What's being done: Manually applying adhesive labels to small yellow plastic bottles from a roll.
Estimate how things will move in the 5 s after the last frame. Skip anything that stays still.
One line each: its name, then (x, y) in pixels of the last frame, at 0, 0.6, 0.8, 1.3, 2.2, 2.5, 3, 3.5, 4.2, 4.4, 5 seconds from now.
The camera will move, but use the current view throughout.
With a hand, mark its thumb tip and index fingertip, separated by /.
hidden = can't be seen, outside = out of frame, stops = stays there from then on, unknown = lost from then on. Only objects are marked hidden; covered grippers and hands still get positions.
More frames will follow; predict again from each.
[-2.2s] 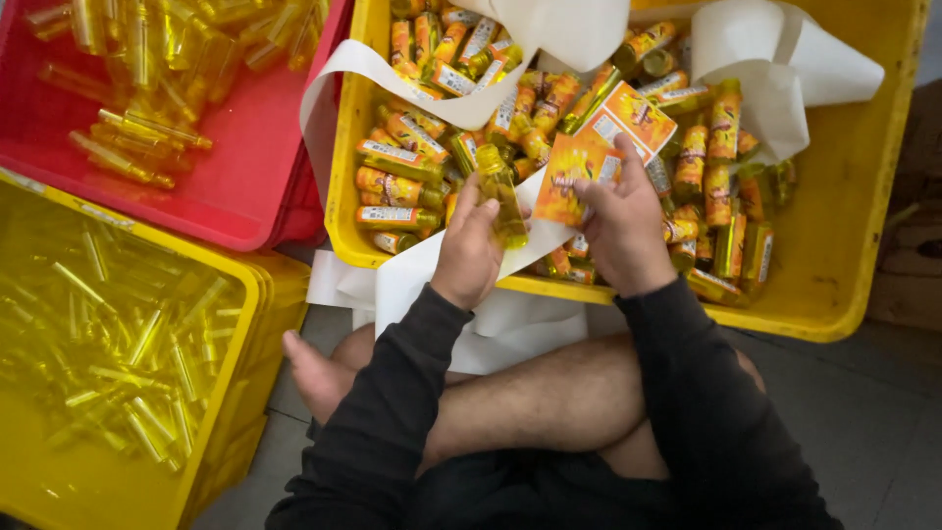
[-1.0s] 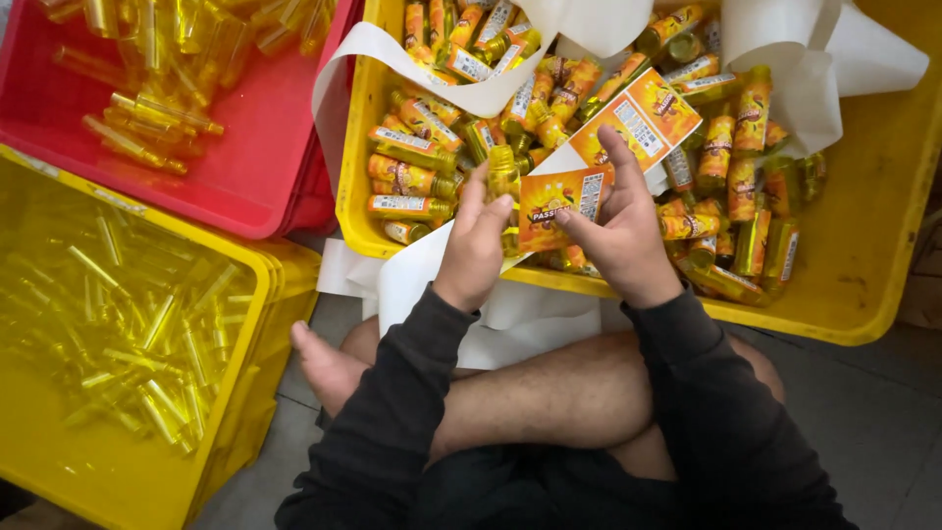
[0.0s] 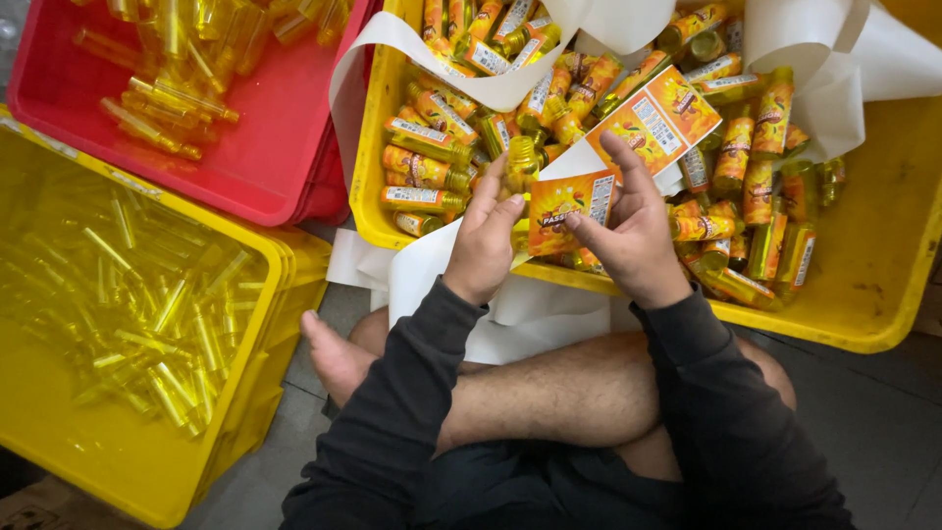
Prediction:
yellow plastic bottle: (521, 188) (525, 189) (527, 189) (530, 191) (536, 194) (538, 195) (540, 195) (533, 203) (562, 211) (562, 210) (542, 210)
orange adhesive label: (570, 212) (568, 209) (566, 210) (565, 208) (566, 206) (563, 200) (569, 199) (557, 208) (569, 214) (566, 216) (549, 214)
left hand: (519, 200)/(512, 151) (513, 191)/(517, 150) (509, 190)/(514, 153) (509, 192)/(517, 153) (517, 203)/(523, 159) (552, 232)/(531, 156) (556, 248)/(521, 158) (535, 212)/(519, 164) (561, 248)/(558, 202) (556, 239)/(554, 193) (553, 229)/(565, 198)
right hand: (567, 224)/(606, 132) (567, 218)/(604, 131) (565, 218)/(603, 130) (561, 218)/(600, 130) (558, 218)/(598, 132) (567, 208)/(604, 128) (584, 199)/(613, 130) (579, 196)/(605, 130) (584, 197)/(614, 136) (581, 199)/(611, 138) (552, 227)/(598, 145)

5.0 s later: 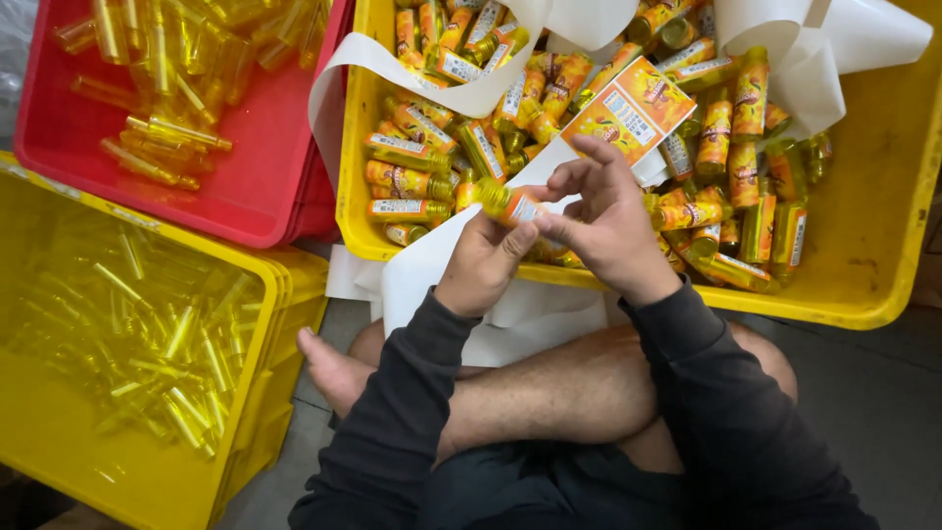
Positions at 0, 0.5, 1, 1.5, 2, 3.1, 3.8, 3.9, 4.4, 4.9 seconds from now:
yellow plastic bottle: (515, 208) (575, 173) (813, 86) stops
orange adhesive label: (523, 211) (583, 175) (816, 89) stops
orange adhesive label: (612, 128) (612, 128) (614, 131) (555, 187) (573, 191) (730, 132) (192, 122) (189, 111) (216, 125) (509, 132)
orange adhesive label: (655, 94) (655, 94) (670, 82) (600, 139) (600, 146) (609, 156) stops
white backing strip with labels: (548, 169) (548, 169) (573, 180) (546, 239) (544, 236) (465, 232) stops
left hand: (530, 225)/(541, 194) (536, 243)/(513, 158) (590, 271)/(553, 187) (544, 222)/(503, 159) (544, 240)/(537, 163) (556, 257)/(532, 175) (190, 165)/(109, 117) (190, 144)/(149, 104) (242, 116)/(215, 107) (227, 154)/(191, 122)
right hand: (532, 224)/(571, 140) (578, 203)/(589, 161) (614, 149)/(659, 105) (571, 213)/(587, 168) (552, 225)/(559, 197) (754, 164)/(746, 120) (224, 111)/(229, 115) (213, 97)/(205, 100) (239, 128)/(240, 113) (544, 173)/(538, 125)

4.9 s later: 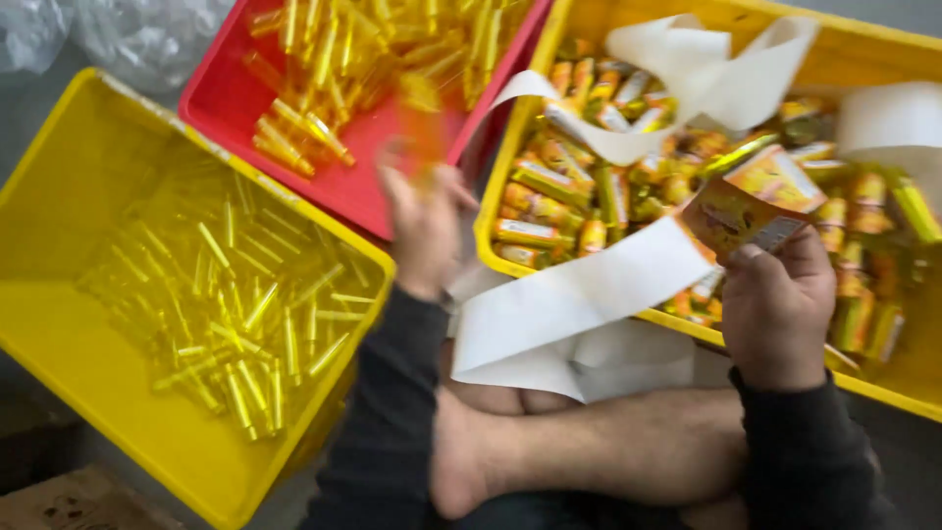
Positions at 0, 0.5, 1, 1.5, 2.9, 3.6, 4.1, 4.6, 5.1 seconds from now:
yellow plastic bottle: (422, 130) (756, 266) (756, 259) (736, 272) (775, 282) (808, 301) (824, 307) (841, 299) (829, 308)
orange adhesive label: (740, 221) (810, 304) (813, 285) (775, 297) (792, 297) (805, 312) (826, 314) (840, 308) (837, 309)
left hand: (439, 178)/(415, 144) (679, 276)/(684, 242) (680, 276)/(694, 244) (687, 273)/(685, 238) (724, 326)/(694, 244) (690, 280)/(723, 255) (738, 341)/(736, 287) (727, 323)/(729, 282) (728, 324)/(740, 283)
right hand: (745, 260)/(755, 219) (766, 292)/(777, 274) (762, 284)/(778, 272) (750, 289)/(762, 279) (743, 289)/(750, 284) (761, 283)/(753, 298) (786, 281)/(774, 297) (780, 280)/(769, 294) (715, 322)/(734, 266)

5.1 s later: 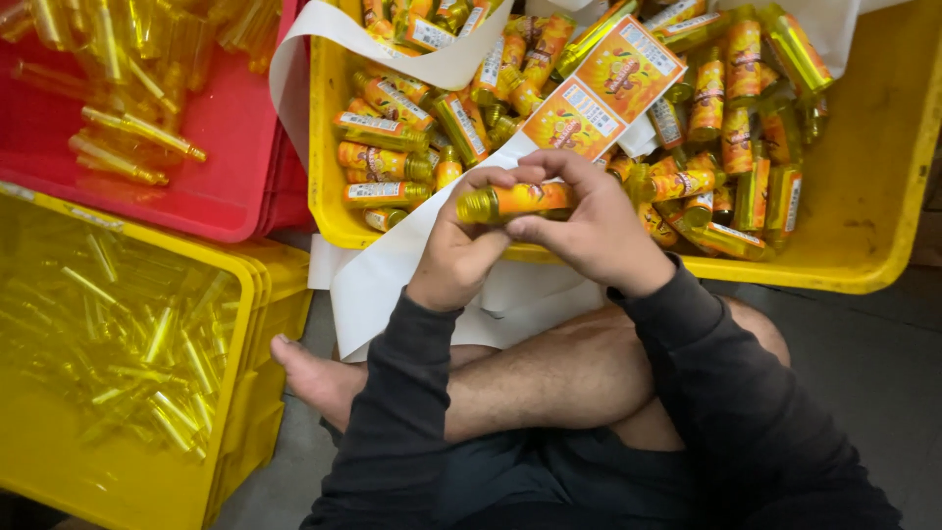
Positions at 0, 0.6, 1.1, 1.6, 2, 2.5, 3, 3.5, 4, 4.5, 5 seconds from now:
yellow plastic bottle: (515, 202) (689, 3) stops
orange adhesive label: (530, 199) (692, 3) stops
orange adhesive label: (574, 124) (575, 130) (575, 145) (582, 154) (587, 154) (573, 157) (683, 122) (515, 171) (700, 30) (753, 12) (296, 144)
white backing strip with labels: (493, 169) (526, 180) (534, 191) (549, 209) (546, 220) (546, 221) (534, 168) (472, 161) (536, 139) (433, 205) (433, 205)
left hand: (519, 230)/(515, 182) (532, 217)/(504, 149) (547, 188)/(513, 122) (551, 188)/(528, 155) (541, 197)/(534, 139) (536, 212)/(548, 154) (489, 198)/(492, 136) (516, 216)/(449, 135) (555, 154)/(546, 88) (430, 102)/(413, 49) (126, 257)/(100, 238)
right hand: (516, 230)/(528, 160) (600, 149)/(643, 108) (591, 170)/(619, 140) (604, 172)/(632, 136) (554, 202)/(569, 173) (555, 189)/(551, 184) (743, 108)/(715, 113) (528, 210)/(554, 139) (738, 53)/(731, 51) (760, 52)/(762, 44) (330, 183)/(302, 143)

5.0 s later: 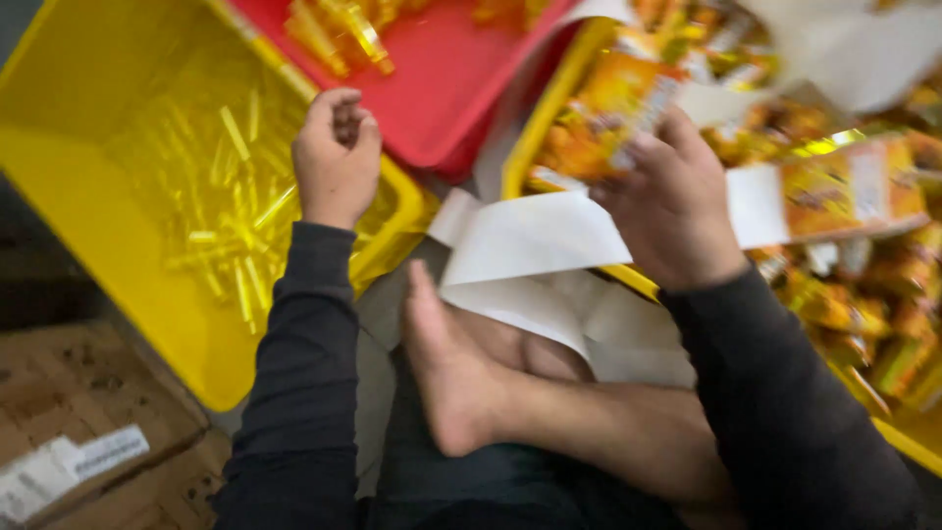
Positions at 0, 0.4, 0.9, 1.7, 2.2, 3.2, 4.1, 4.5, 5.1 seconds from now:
yellow plastic bottle: hidden hidden hidden (562, 44) (789, 183) (781, 187) (791, 187) (795, 189) (793, 197)
orange adhesive label: (626, 106) (335, 36) (330, 40) (730, 47) (900, 214) (815, 226) (817, 221) stops
left hand: (364, 126)/(358, 100) (293, 118)/(284, 95) (365, 160)/(369, 137) (551, 119)/(539, 40) (789, 196)/(779, 152) (765, 188)/(790, 162) (786, 196)/(800, 163) (795, 209)/(810, 167) (809, 267)/(802, 167)
right hand: (641, 153)/(627, 108) (364, 29)/(364, 33) (356, 23)/(357, 20) (742, 73)/(744, 35) (935, 218)/outside (830, 238)/(853, 220) (827, 234)/(852, 218) (821, 234)/(848, 214) (863, 207)/(838, 220)

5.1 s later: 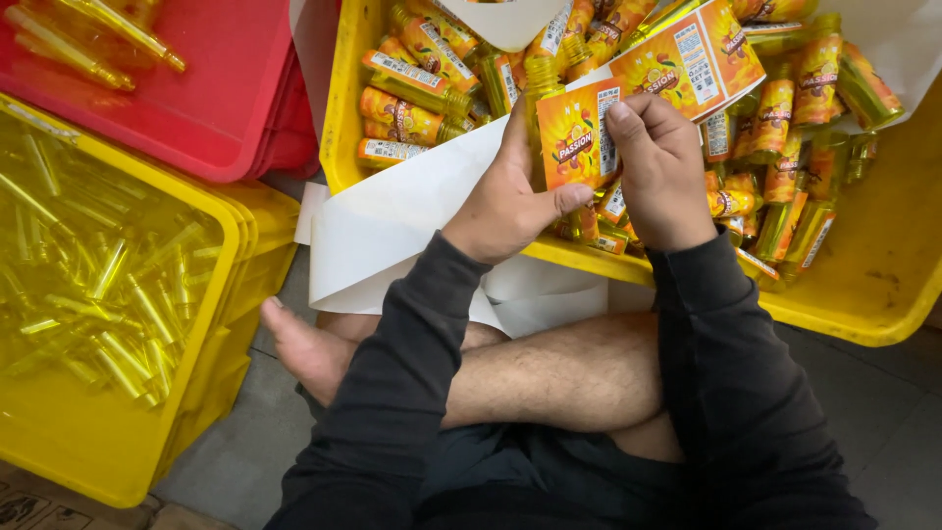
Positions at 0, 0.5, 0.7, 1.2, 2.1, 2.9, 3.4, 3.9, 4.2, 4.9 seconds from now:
yellow plastic bottle: (549, 124) (544, 132) (544, 131) (573, 139) (575, 138) (560, 147) (545, 151) (604, 60) (836, 21) outside
orange adhesive label: (578, 137) (569, 151) (572, 151) (581, 152) (581, 151) (566, 156) (560, 160) (612, 69) (839, 17) outside
white backing strip with labels: (449, 180) (449, 180) (449, 180) (449, 180) (449, 180) (449, 180) (449, 180) (449, 180) (546, 124) (552, 125)
left hand: (582, 195)/(551, 86) (515, 119)/(564, 88) (522, 126)/(566, 97) (584, 179)/(578, 122) (572, 167)/(575, 126) (576, 161)/(580, 127) (569, 152)/(572, 132) (531, 127)/(494, 62) (545, 147)/(518, 74) (541, 170)/(525, 87)
right hand: (619, 112)/(606, 131) (603, 122)/(594, 139) (609, 115)/(595, 137) (620, 106)/(602, 138) (615, 109)/(598, 142) (574, 138)/(588, 114) (556, 156)/(569, 118) (632, 115)/(642, 77) (809, 64)/(863, 51) (654, 114)/(716, 61)

